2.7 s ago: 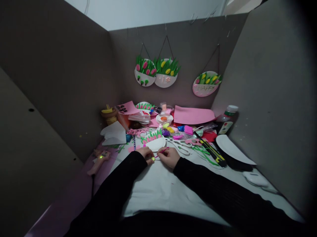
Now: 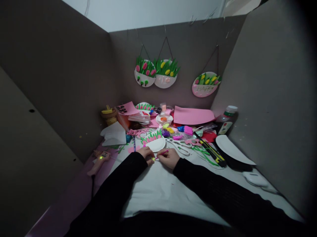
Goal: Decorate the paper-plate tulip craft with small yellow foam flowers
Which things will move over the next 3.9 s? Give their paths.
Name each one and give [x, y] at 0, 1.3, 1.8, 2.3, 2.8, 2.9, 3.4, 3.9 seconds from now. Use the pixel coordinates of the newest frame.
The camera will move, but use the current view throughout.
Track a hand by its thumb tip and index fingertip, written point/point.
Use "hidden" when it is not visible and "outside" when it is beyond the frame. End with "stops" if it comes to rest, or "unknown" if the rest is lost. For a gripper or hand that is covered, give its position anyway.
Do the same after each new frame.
pink plastic sculpting tool: [161, 155] [163, 153] [162, 156] [162, 152] [163, 155] [164, 156] [169, 159] hidden
left hand: [153, 162]/[154, 157] [153, 161]/[155, 157] [153, 162]/[154, 157] [149, 157]/[153, 151] [145, 149]/[150, 147] [146, 150]/[149, 149] [140, 141]/[140, 139] [120, 137]/[119, 136]
right hand: [160, 156]/[156, 157] [161, 154]/[158, 156] [160, 156]/[156, 158] [161, 152]/[156, 152] [157, 158]/[154, 159] [160, 154]/[156, 154] [172, 153]/[170, 152] [166, 154]/[161, 154]

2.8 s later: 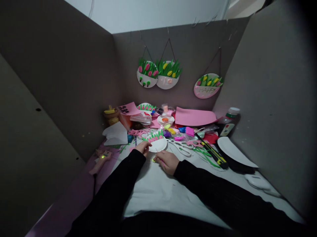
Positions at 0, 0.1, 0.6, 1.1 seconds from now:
pink plastic sculpting tool: [165, 156] [165, 156] [170, 159] hidden
left hand: [146, 149]/[151, 147] [147, 150]/[151, 149] [141, 141]/[142, 139] [121, 137]/[121, 136]
right hand: [158, 159]/[155, 160] [161, 155]/[157, 155] [174, 154]/[172, 153] [167, 155]/[162, 154]

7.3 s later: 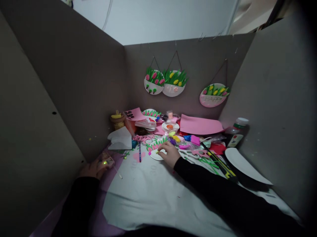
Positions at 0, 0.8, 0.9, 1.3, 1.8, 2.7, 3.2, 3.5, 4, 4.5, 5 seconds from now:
small yellow foam flower: [157, 152] [151, 156] [152, 156] [152, 157] [152, 157] [152, 157] [153, 156] [153, 156] [153, 156] [153, 156] hidden
right hand: [159, 152]/[158, 151] [154, 156]/[154, 155] [154, 156]/[154, 155] [154, 155]/[154, 155] [157, 152]/[153, 153] [157, 159]/[152, 158] [172, 157]/[162, 152] [177, 161]/[170, 157] [177, 153]/[176, 154] [178, 131]/[178, 129] [177, 133]/[176, 130]

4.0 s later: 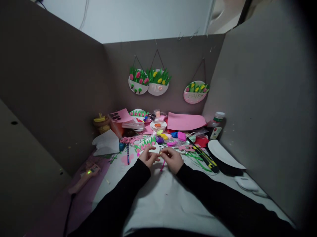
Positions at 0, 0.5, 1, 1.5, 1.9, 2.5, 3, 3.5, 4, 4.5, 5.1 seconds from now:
pale yellow-green clay in clear wrap: [160, 132] [160, 132] [160, 132] [160, 132] [164, 127] [150, 159] [155, 161] [155, 160] [155, 161] [153, 152] [154, 153]
left hand: [158, 153]/[155, 150] [139, 144]/[138, 144] [148, 152]/[149, 151] [148, 152]/[150, 152] [148, 153]/[150, 150] [158, 164]/[154, 147] [160, 170]/[152, 144] [160, 171]/[154, 146] [160, 171]/[154, 145] [157, 167]/[152, 148] [151, 156]/[150, 160]
right hand: [163, 152]/[162, 153] [165, 130]/[165, 128] [164, 131]/[163, 129] [161, 129]/[162, 127] [167, 127]/[167, 129] [153, 158]/[153, 159] [155, 155]/[157, 161] [155, 158]/[159, 162] [156, 160]/[158, 162] [157, 156]/[158, 160] [156, 157]/[159, 163]

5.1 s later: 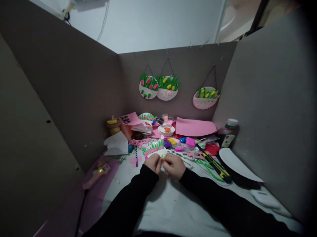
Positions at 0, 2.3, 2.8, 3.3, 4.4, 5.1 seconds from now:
pale yellow-green clay in clear wrap: [163, 157] [162, 171] [161, 169] [160, 168] [160, 159] [162, 160]
left hand: [160, 159]/[159, 163] [159, 161]/[167, 167] unknown
right hand: [165, 161]/[167, 167] [180, 158]/[162, 150] [178, 162]/[160, 153] [169, 158]/[160, 145] [165, 155]/[165, 157] [165, 158]/[164, 159]

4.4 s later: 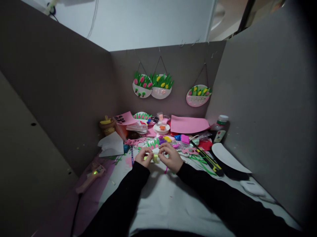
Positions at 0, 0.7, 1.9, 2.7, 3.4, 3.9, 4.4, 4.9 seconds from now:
pale yellow-green clay in clear wrap: [155, 158] [157, 158] [173, 129] [180, 124] stops
bright yellow clay in clear wrap: [167, 139] [167, 139] [167, 139] [170, 135] [159, 152] [159, 156] [160, 156] [158, 152]
left hand: [153, 153]/[151, 155] [154, 155]/[154, 157] [145, 149]/[145, 149] [137, 149]/[136, 147] [161, 161]/[160, 161] [158, 160]/[159, 162] [160, 161]/[160, 164] [161, 160]/[160, 165]
right hand: [160, 154]/[160, 155] [160, 156]/[159, 158] [178, 125]/[179, 128] [172, 135]/[172, 137] [164, 160]/[161, 162] stops

